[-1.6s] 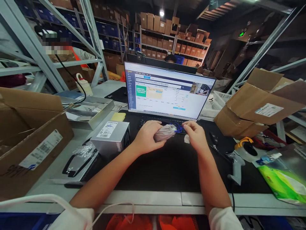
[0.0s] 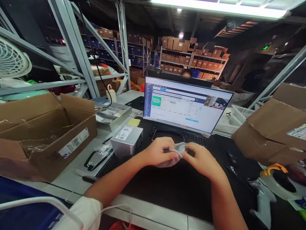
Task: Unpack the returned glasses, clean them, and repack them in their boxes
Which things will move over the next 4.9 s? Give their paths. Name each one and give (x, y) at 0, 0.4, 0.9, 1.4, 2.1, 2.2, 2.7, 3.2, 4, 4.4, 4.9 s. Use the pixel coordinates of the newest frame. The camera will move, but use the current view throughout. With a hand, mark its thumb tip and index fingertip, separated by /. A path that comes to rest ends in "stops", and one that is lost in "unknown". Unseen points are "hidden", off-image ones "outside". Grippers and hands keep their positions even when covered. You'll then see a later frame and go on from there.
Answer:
grey drawstring pouch: (175, 155) (182, 151) (193, 148) (178, 140) hidden hidden hidden hidden hidden hidden hidden
translucent white protective sleeve: hidden hidden hidden (226, 141) (195, 144) (191, 141) (189, 136) (188, 138) (196, 136) (179, 137) (175, 140)
sports glasses with tinted lens: hidden hidden hidden hidden (195, 145) (191, 141) (189, 137) (188, 140) (204, 134) (212, 131) (198, 135)
left hand: (180, 157)/(174, 157) (184, 161)/(180, 148) (179, 156)/(179, 145) (168, 134)/(171, 132) (189, 156)/(189, 137) (186, 152)/(183, 137) (177, 145)/(176, 135) (176, 146)/(176, 136) (175, 140)/(171, 143) (164, 139)/(165, 139) (169, 137)/(167, 137)
right hand: (181, 152)/(183, 155) (187, 143)/(183, 144) (217, 130)/(213, 132) (259, 137)/(252, 138) (215, 133)/(210, 135) (213, 133)/(207, 133) (212, 135)/(207, 141) (202, 142)/(201, 137) unknown

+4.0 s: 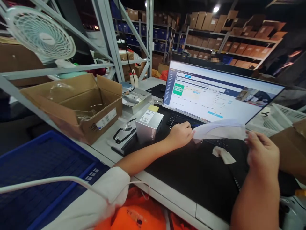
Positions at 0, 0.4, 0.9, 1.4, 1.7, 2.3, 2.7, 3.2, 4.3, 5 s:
translucent white protective sleeve: (219, 131) (198, 129) (192, 132) (194, 133) (201, 132) (201, 132) hidden hidden hidden hidden
sports glasses with tinted lens: (232, 130) (244, 129) (222, 131) (218, 134) (218, 137) (208, 134) (211, 132) (206, 134) (205, 136) (201, 142)
small beige cleaning cloth: (224, 155) (224, 155) (224, 155) (224, 155) (224, 155) (224, 155) (224, 155) (224, 155) (221, 153) (221, 139)
left hand: (194, 131)/(188, 134) (182, 128)/(183, 129) (187, 127)/(184, 128) (190, 132)/(185, 133) (202, 141)/(204, 125) (197, 130)/(196, 134) (202, 129)/(205, 132) (194, 124)/(202, 137) (197, 135)/(199, 123) (193, 142)/(203, 137)

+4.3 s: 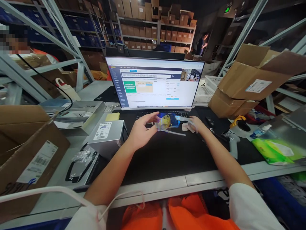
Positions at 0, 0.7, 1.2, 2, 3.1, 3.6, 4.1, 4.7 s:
sports glasses with tinted lens: (167, 121) (166, 128) (154, 120) (152, 120) (156, 121) (154, 123) (157, 126) (154, 120)
small beige cleaning cloth: (188, 127) (180, 118) (165, 117) (165, 119) (165, 118) (161, 122) (165, 124) (164, 114)
left hand: (160, 124)/(159, 113) (161, 132)/(167, 123) (149, 121)/(151, 112) (152, 123)/(147, 103) (152, 124)/(151, 103) (152, 123)/(151, 104) (153, 125)/(152, 104) (153, 122)/(147, 103)
right hand: (189, 122)/(186, 121) (181, 109)/(182, 119) (165, 129)/(158, 123) (161, 131)/(155, 128) (165, 127)/(164, 132) (161, 132)/(159, 135) (165, 130)/(167, 135) (166, 126)/(162, 125)

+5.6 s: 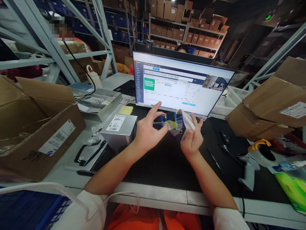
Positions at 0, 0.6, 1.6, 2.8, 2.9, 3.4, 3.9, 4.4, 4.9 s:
sports glasses with tinted lens: (170, 121) (169, 121) (162, 110) (172, 125) (174, 124) (176, 129) (174, 130) (175, 125) (172, 126)
small beige cleaning cloth: (185, 122) (185, 122) (201, 128) (178, 139) (183, 135) (177, 140) (175, 140) (179, 139) (180, 137)
left hand: (163, 123)/(159, 102) (163, 122)/(159, 102) (156, 115)/(156, 109) (171, 126)/(166, 120) (172, 127)/(166, 121) (172, 130)/(173, 119) (172, 126)/(167, 111) (171, 131)/(160, 116) (174, 124)/(171, 116)
right hand: (187, 134)/(187, 122) (181, 137)/(177, 126) (219, 115)/(215, 123) (189, 125)/(182, 121) (193, 125)/(185, 120) (185, 124)/(179, 121) (177, 126)/(173, 122) (184, 122)/(176, 119) (182, 123)/(177, 120)

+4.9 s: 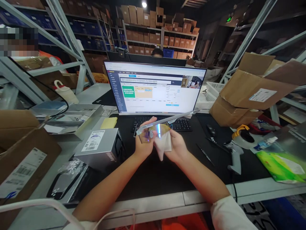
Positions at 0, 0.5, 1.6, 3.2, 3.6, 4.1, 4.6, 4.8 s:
sports glasses with tinted lens: (156, 131) (158, 129) (158, 126) (155, 119) (156, 124) (157, 127) (148, 150) (146, 155)
small beige cleaning cloth: (163, 142) (163, 139) (168, 135) (190, 118) (183, 156) stops
small spray bottle: (266, 143) (266, 143) (266, 143) (266, 143) (266, 143) (272, 139) (262, 144) (225, 169)
left hand: (156, 130)/(153, 122) (155, 133)/(152, 124) (153, 131)/(149, 121) (150, 127)/(146, 116) (160, 130)/(152, 117) (161, 127)/(155, 121) (147, 149)/(146, 142) (142, 157)/(141, 149)
right hand: (166, 126)/(160, 125) (168, 125)/(161, 122) (172, 125)/(166, 119) (194, 114)/(191, 119) (226, 141)/(225, 141) (264, 135)/(271, 137) (260, 136)/(283, 124) (224, 167)/(231, 144)

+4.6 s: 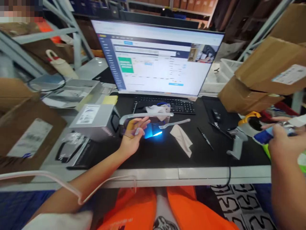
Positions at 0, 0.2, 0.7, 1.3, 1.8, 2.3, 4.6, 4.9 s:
sports glasses with tinted lens: (143, 128) (142, 134) (142, 134) (147, 138) (141, 136) (134, 136) (139, 133) (136, 132)
small spray bottle: (273, 133) (220, 155) (175, 158) (146, 141) (204, 153) (302, 147) hidden hidden
white tissue: hidden hidden hidden hidden hidden hidden (259, 143) (217, 134)
left hand: (142, 128)/(141, 121) (137, 135)/(137, 128) (140, 134)/(138, 128) (146, 141)/(143, 133) (138, 135)/(141, 131) (137, 137)/(140, 131) (137, 132)/(136, 127) (133, 133)/(133, 127)
right hand: (273, 124)/outside (222, 152)/(236, 129) (184, 154)/(185, 131) (157, 147)/(148, 136) (208, 149)/(213, 135) (297, 143)/outside (275, 141)/(271, 134) (224, 137)/(218, 130)

